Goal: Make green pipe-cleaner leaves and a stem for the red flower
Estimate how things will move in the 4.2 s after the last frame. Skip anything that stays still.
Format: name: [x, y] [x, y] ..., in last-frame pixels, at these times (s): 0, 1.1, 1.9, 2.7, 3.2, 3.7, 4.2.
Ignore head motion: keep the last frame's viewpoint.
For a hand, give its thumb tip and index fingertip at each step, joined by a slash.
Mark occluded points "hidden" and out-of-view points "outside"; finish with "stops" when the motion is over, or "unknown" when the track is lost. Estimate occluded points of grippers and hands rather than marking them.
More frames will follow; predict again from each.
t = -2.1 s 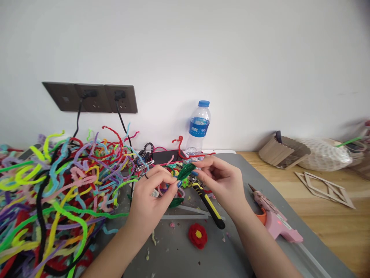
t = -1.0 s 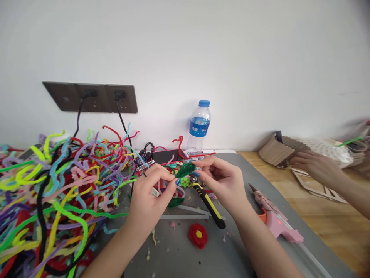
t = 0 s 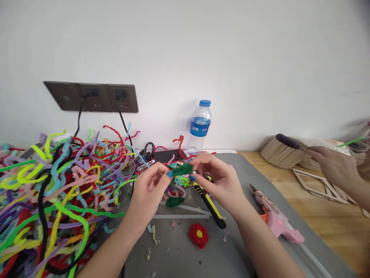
green pipe-cleaner leaf: [182, 170] [181, 177] [182, 175] [181, 178] [182, 177] [182, 174] [182, 174]
right hand: [191, 172]/[189, 167] [186, 180]/[188, 177] [187, 178]/[188, 172] [186, 183]/[188, 179] [186, 182]/[188, 179] [186, 179]/[187, 171] [187, 179]/[189, 173]

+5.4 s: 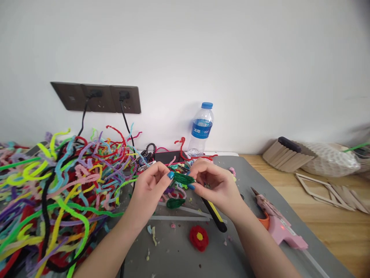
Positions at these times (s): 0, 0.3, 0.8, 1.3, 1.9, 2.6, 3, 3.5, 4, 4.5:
left hand: [173, 171]/[168, 182] [172, 172]/[167, 182] [171, 172]/[165, 182] [172, 172]/[166, 182] [170, 173]/[165, 182] [171, 168]/[169, 178] [169, 167]/[167, 178] [170, 166]/[168, 176] stops

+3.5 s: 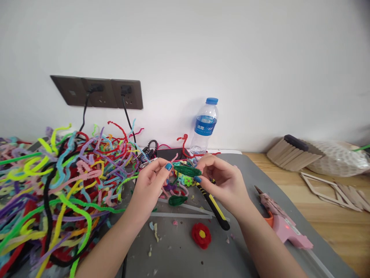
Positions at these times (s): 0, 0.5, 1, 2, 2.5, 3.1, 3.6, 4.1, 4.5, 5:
green pipe-cleaner leaf: [187, 171] [188, 171] [189, 169] [192, 166] stops
green pipe-cleaner leaf: [177, 200] [177, 200] [177, 200] [175, 196] [188, 198] [183, 225] [180, 220] [176, 216] [174, 219] [177, 223]
red pipe-cleaner flower: [201, 235] [201, 235] [201, 235] [201, 235] [201, 235] [201, 235] [202, 233] [189, 222] [188, 227] [193, 232]
left hand: [173, 163]/[171, 173] [178, 170]/[174, 172] [172, 164]/[172, 171] [174, 198]/[181, 195] [181, 198]/[185, 193] [185, 211]/[185, 214] [202, 245]/[211, 233] [184, 225]/[195, 223] [183, 230]/[197, 230] [169, 227]/[183, 220]
right hand: [196, 175]/[197, 175] [194, 177]/[196, 176] [197, 174]/[198, 174] [200, 172]/[202, 170] stops

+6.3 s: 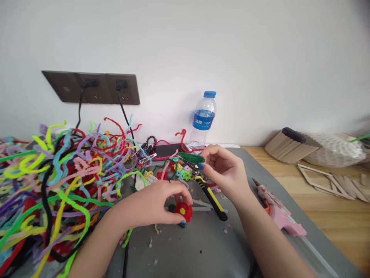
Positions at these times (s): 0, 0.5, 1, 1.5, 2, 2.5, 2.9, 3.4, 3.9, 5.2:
green pipe-cleaner leaf: [191, 158] [192, 158] [191, 158] [192, 158] [192, 157] [191, 158] [191, 159] [189, 162] [185, 165] [182, 161]
green pipe-cleaner leaf: [173, 209] [173, 212] [172, 213] [176, 215] [176, 213] [177, 217] [176, 217] [173, 221] stops
red pipe-cleaner flower: [184, 212] [182, 219] [184, 220] [188, 222] [187, 220] [188, 223] [188, 224] [185, 219] stops
left hand: [182, 219]/[190, 211] [176, 223]/[187, 217] [177, 223]/[185, 221] [180, 223]/[188, 224] [179, 222]/[192, 219] [184, 230]/[194, 216] [182, 230]/[191, 222] [180, 178]/[181, 171] [174, 166]/[173, 169] [167, 165]/[170, 166]
right hand: [199, 164]/[201, 161] [198, 163]/[201, 160] [199, 164]/[201, 160] [198, 164]/[201, 160] [198, 163]/[201, 160] [199, 164]/[201, 161] [198, 164]/[200, 162] [197, 166]/[199, 165] [192, 168]/[191, 166] [211, 146]/[211, 157]

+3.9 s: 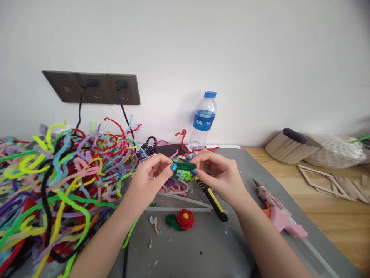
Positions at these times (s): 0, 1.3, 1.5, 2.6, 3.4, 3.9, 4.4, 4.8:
left hand: [174, 166]/[173, 169] [167, 166]/[170, 166] [168, 165]/[170, 166] [175, 169]/[176, 171] [176, 169]/[176, 173] stops
right hand: [192, 169]/[191, 167] [211, 146]/[212, 158] [212, 146]/[212, 164] [183, 168]/[189, 168] [188, 166]/[188, 162] [187, 169]/[187, 166] [188, 171]/[188, 170] [188, 173]/[190, 174]

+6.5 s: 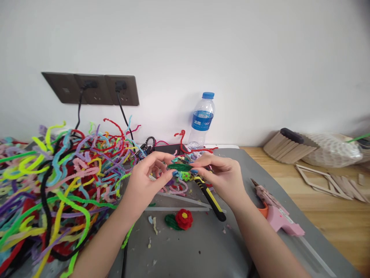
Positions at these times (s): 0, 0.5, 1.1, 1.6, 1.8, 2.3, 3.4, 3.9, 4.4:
green pipe-cleaner leaf: [180, 167] [186, 171] [185, 165] [192, 161] [191, 162] [191, 161] [179, 174] [180, 169] [181, 171]
green pipe-cleaner leaf: [172, 221] [172, 221] [172, 221] [172, 221] [172, 221] [175, 217] [178, 187] stops
red pipe-cleaner flower: [184, 219] [184, 219] [184, 219] [184, 219] [184, 219] [188, 224] [198, 217] stops
left hand: [173, 170]/[174, 163] [170, 172]/[175, 175] [170, 170]/[171, 178] [180, 199]/[182, 196] [184, 222]/[186, 209] [181, 227]/[187, 220] [167, 171]/[176, 175] [169, 172]/[175, 168] [175, 176]/[178, 170]
right hand: [190, 168]/[191, 169] [194, 168]/[194, 170] [189, 164]/[187, 152] [194, 157]/[194, 158] [192, 158]/[190, 153] [193, 158]/[194, 157] [181, 166]/[181, 175] [182, 169]/[185, 168] [181, 171]/[185, 171]

